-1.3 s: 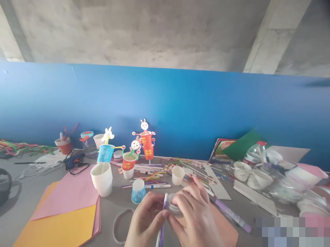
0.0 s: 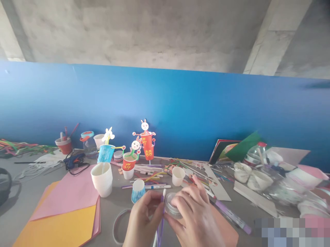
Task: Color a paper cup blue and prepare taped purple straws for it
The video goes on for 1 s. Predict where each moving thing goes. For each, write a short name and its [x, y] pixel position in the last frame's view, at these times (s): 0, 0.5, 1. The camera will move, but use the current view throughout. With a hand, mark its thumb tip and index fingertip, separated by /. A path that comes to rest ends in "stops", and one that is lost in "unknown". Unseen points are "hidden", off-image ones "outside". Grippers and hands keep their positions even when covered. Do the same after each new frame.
left hand: [164, 203]/[165, 201] [161, 197]/[157, 183] [160, 198]/[158, 182]

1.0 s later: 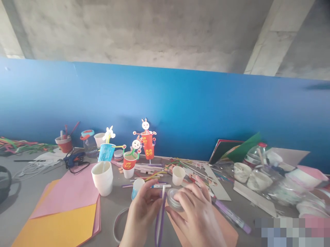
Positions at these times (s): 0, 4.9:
bundle of purple and white straws: [160, 218] [173, 223]
left hand: [161, 197]/[158, 181] [164, 205]/[166, 200]

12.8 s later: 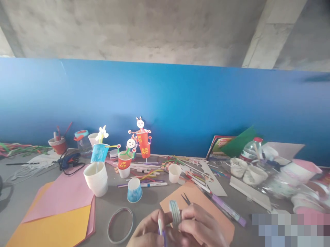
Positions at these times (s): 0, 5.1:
bundle of purple and white straws: [163, 237] [164, 212]
small clear tape roll: [175, 213] [222, 184]
left hand: [165, 242]/[163, 234] [162, 204]/[161, 204]
right hand: [182, 231]/[180, 234] [169, 206]/[166, 215]

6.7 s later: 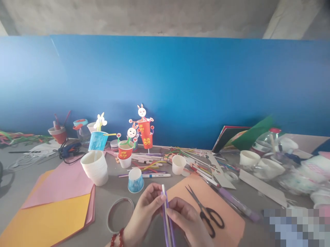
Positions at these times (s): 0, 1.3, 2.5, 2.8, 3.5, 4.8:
bundle of purple and white straws: [167, 216] [176, 207] [174, 210] [177, 206] [177, 206] [169, 199]
left hand: [166, 193]/[164, 195] [177, 216]/[170, 221] [176, 209]/[170, 223] [179, 219]/[170, 225] [178, 214]/[170, 225] [173, 209]/[169, 215]
right hand: [167, 208]/[169, 216] [173, 197]/[176, 205] [170, 202]/[174, 208] [174, 197]/[177, 204] [174, 197]/[177, 204] [170, 201]/[173, 215]

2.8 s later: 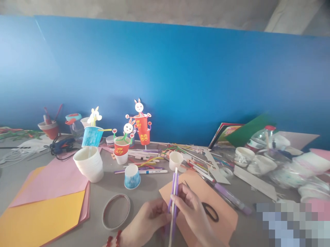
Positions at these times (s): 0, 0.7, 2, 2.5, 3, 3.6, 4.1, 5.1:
bundle of purple and white straws: [174, 202] [174, 201] [166, 195] [167, 195] [172, 202] [169, 202] [165, 199] [156, 190]
left hand: [176, 215]/[167, 220] [175, 209]/[167, 220] [170, 205]/[165, 210] [172, 210]/[169, 213] [181, 228]/[174, 225] [176, 212]/[166, 214] [167, 204]/[164, 192] [153, 200]/[160, 191]
right hand: [171, 193]/[173, 199] [171, 193]/[174, 200] [167, 197]/[170, 210] [167, 197]/[172, 208] [170, 195]/[173, 204] [167, 195]/[170, 205] [166, 193]/[165, 195] [162, 194]/[167, 201]

